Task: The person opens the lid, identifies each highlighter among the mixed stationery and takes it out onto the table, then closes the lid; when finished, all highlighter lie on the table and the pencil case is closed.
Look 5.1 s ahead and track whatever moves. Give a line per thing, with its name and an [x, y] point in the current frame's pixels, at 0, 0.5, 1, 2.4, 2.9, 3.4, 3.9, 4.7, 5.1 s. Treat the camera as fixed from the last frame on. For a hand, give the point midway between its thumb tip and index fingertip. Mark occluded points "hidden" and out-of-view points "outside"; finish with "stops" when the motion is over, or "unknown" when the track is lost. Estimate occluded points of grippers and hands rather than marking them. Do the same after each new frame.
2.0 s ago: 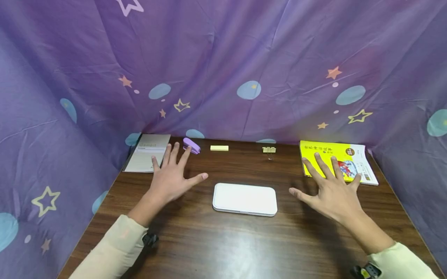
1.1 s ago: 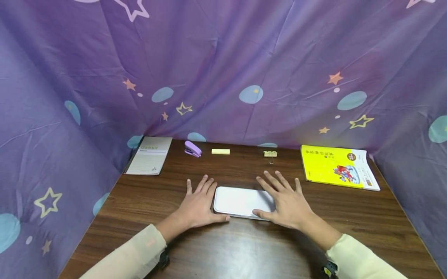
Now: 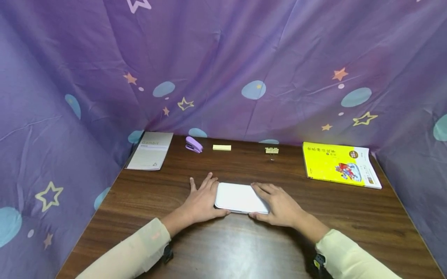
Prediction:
white pencil case with hinged lid: [246, 198] [246, 199] [246, 197] [247, 198] [247, 196] [248, 192] [247, 186] stops
right hand: [257, 197] [257, 197] [257, 196] [260, 189] [260, 183] [268, 174] [262, 186] unknown

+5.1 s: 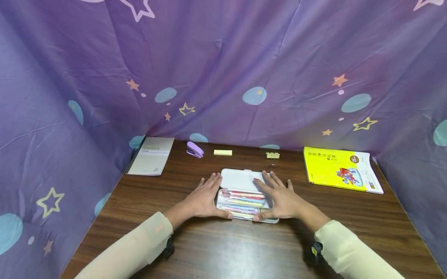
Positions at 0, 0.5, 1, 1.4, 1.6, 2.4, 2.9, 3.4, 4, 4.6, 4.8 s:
blue highlighter: hidden hidden hidden [243, 198] [243, 198] [279, 193] [301, 195] stops

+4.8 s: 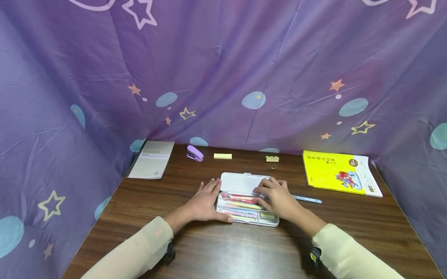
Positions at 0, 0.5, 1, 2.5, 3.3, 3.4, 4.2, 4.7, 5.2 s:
peach highlighter: hidden hidden [244, 198] [288, 197] [301, 201] stops
right hand: [259, 196] [249, 198] [249, 198] [289, 196] [301, 201] [302, 201] [299, 200] [270, 198] [247, 203]

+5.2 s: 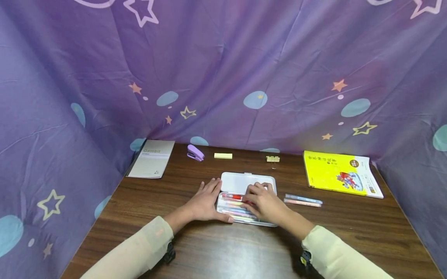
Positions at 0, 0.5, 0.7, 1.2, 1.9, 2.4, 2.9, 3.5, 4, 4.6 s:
yellow highlighter: [243, 204] [243, 203] [245, 202] [257, 198] [287, 200] [299, 203] [300, 205] stops
right hand: [248, 203] [247, 204] [248, 202] [259, 197] [287, 199] [301, 203] [302, 204] [303, 204] [300, 204] [272, 204]

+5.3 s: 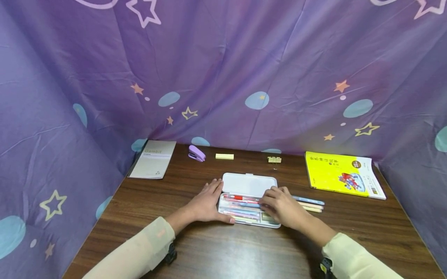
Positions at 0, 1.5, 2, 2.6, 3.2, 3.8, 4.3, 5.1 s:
light blue highlighter: [247, 205] [246, 201] [251, 199] [276, 199] [298, 205] [300, 209] stops
right hand: [264, 205] [242, 200] [253, 197] [278, 199] [301, 205] [303, 209] [303, 209] [299, 207]

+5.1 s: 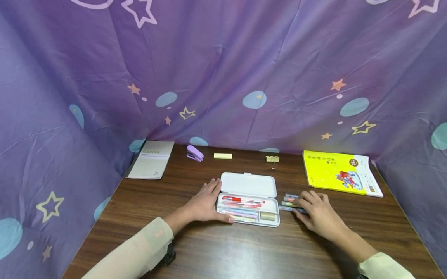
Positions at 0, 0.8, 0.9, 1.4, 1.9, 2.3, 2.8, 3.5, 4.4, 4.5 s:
pink highlighter: [240, 209] [240, 209] [240, 209] [240, 209] [239, 210] [239, 208] [246, 205] [270, 205] [298, 212] [298, 212]
right hand: [297, 206] [262, 211] [258, 212] [246, 212] [243, 211] [243, 210] [252, 204] [275, 203] [299, 211] [300, 211]

